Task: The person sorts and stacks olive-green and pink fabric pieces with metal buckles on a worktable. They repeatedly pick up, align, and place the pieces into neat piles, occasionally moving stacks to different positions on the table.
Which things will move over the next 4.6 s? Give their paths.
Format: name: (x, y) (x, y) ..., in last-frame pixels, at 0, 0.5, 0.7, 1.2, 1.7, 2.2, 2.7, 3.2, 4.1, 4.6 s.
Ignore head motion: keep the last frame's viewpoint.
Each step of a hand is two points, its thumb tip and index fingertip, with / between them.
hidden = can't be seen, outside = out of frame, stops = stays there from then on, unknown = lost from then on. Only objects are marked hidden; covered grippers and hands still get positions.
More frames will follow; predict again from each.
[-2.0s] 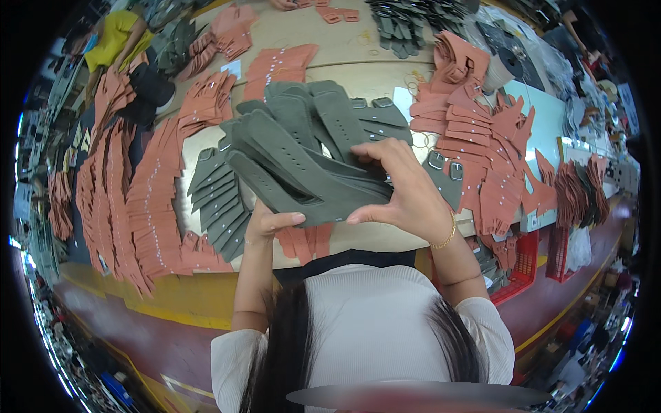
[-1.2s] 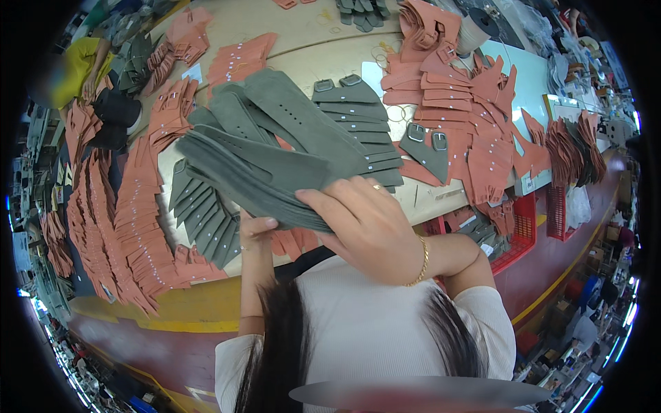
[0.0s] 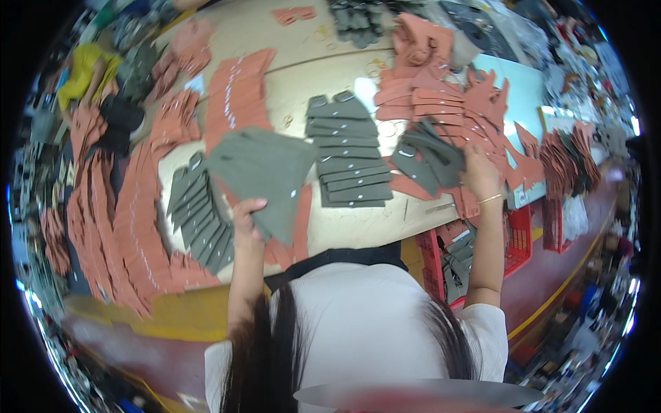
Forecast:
stack of olive-green strap pieces: (263, 176) (272, 183) (271, 179) (280, 177) (243, 187) (232, 175) (245, 163) (249, 159) (247, 168) (245, 195)
stack of olive-green strap pieces: (436, 153) (454, 144) (432, 145) (424, 150) (429, 155) stops
olive-green two-strap piece: hidden hidden hidden hidden hidden hidden hidden (431, 143) (361, 115) (260, 148)
left hand: (258, 201)/(258, 170) (247, 207)/(277, 172) (229, 206)/(263, 174) (238, 189)/(261, 163) (217, 172)/(248, 155) (216, 164)/(229, 156) (248, 196)/(218, 167) (244, 190)/(218, 175) (218, 175)/(231, 179) (231, 165)/(245, 170)
right hand: (464, 172)/(464, 151) (475, 165)/(476, 143) (450, 162)/(449, 152) (441, 165)/(444, 158) (350, 176)/(352, 122) (266, 172)/(279, 123) (264, 177)/(278, 137) (437, 161)/(456, 146) (394, 135)/(397, 116) (295, 152)/(290, 140)

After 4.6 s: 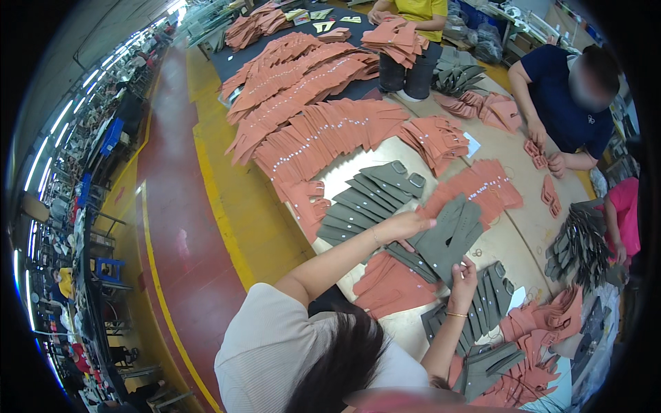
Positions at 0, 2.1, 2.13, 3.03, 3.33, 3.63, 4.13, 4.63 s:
olive-green two-strap piece: (449, 237) (448, 220) (447, 220) (448, 222) (448, 223) (439, 227) (441, 227) (445, 218)
left hand: (433, 222)/(426, 231) (423, 217)/(418, 217) stops
right hand: (454, 267)/(460, 257) (427, 231)/(435, 231) (427, 231)/(434, 231) (426, 233)/(433, 230) (427, 232)/(434, 229) (515, 295)/(517, 277) (527, 265)/(523, 252) (429, 227)/(439, 217)

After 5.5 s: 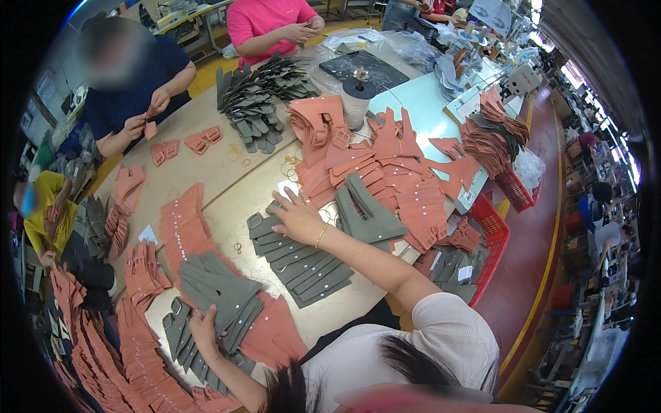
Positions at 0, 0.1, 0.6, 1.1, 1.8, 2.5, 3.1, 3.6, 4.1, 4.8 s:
olive-green two-strap piece: (219, 289) (220, 287) (219, 288) (220, 287) (221, 289) (219, 287) (219, 288) (218, 287) (200, 271) (196, 268)
olive-green buckle piece: (266, 223) (266, 223) (266, 223) (266, 223) (266, 223) (269, 221) (259, 227) (202, 234) (214, 288) (218, 290)
right hand: (275, 233)/(271, 209) (280, 238)/(276, 212) (290, 245)/(280, 209) (298, 232)/(287, 202) (288, 246)/(290, 234) (281, 237)/(282, 231) (271, 222)/(272, 216) (226, 256)/(223, 250) (235, 298)/(232, 294) (242, 299)/(236, 289)

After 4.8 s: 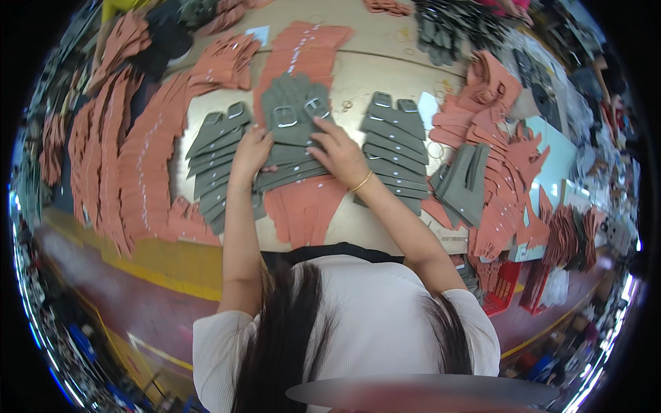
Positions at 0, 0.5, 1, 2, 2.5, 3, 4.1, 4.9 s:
olive-green buckle piece: (299, 124) (297, 131) (295, 134) (302, 130) (302, 132) (306, 132) (299, 138) hidden
olive-green buckle piece: hidden hidden hidden hidden hidden (215, 205) (211, 96) (296, 135)
left hand: (272, 132)/(274, 140) (270, 122)/(278, 138) (295, 137)/(282, 147) (296, 134)/(285, 134) (300, 137)/(286, 134) (287, 138)/(273, 137) (286, 136)/(280, 143) (281, 136)/(275, 132)
right hand: (312, 151)/(316, 137) (317, 153)/(318, 148) (318, 154)/(319, 150) (239, 167)/(239, 161) (241, 195)/(241, 189) (238, 215)/(241, 210) (268, 102)/(262, 91) (312, 155)/(307, 144)

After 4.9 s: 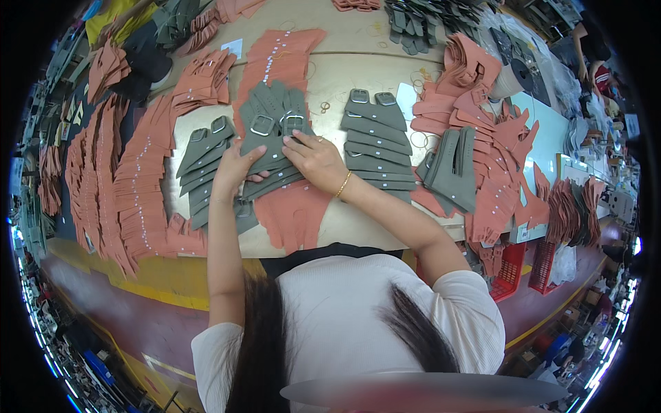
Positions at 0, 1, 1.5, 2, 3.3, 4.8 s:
olive-green two-strap piece: (275, 100) (366, 28) hidden hidden hidden hidden
olive-green buckle piece: (273, 142) (363, 54) stops
olive-green two-strap piece: hidden hidden hidden (451, 162) (390, 113) (278, 140)
olive-green buckle piece: (374, 108) (374, 108) (374, 108) (374, 108) hidden (363, 97)
left hand: (263, 145)/(258, 141) (346, 55)/(328, 46) (254, 118)/(249, 114) (267, 168)/(248, 148) (253, 155)/(248, 155) (260, 154)/(256, 153)
right hand: (295, 160)/(289, 150) (418, 168)/(417, 161) (417, 164)/(416, 159) (456, 164)/(457, 160) (422, 128)/(426, 114) (376, 90)/(380, 88)

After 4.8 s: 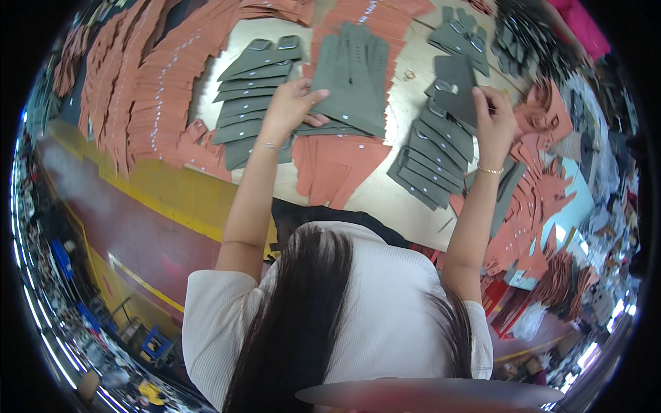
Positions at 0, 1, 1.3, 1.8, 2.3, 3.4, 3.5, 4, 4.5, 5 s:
olive-green two-strap piece: (351, 85) (365, 46) (359, 50) (354, 51) (362, 46) (362, 51) (370, 41) (468, 22) stops
olive-green buckle piece: (454, 88) (338, 94) (366, 86) (360, 86) (367, 87) hidden hidden hidden hidden hidden
olive-green buckle piece: hidden hidden hidden (256, 147) (252, 149) (339, 93) (353, 81) (466, 47) stops
left hand: (328, 91)/(320, 88) (335, 93)/(331, 90) (339, 92)/(331, 73) (346, 94)/(332, 90) (347, 93)/(335, 84) (327, 90)/(319, 85) (339, 78)/(329, 65) (464, 42)/(449, 32) (436, 32)/(422, 9) (314, 90)/(301, 74)
right hand: (475, 90)/(477, 90) (297, 69)/(297, 63) (277, 93)/(281, 91) (269, 109)/(273, 109) (266, 131)/(263, 122) (351, 129)/(352, 120) (374, 135)/(377, 125) (485, 197)/(489, 193) (501, 194)/(504, 189) (496, 183)/(498, 178)

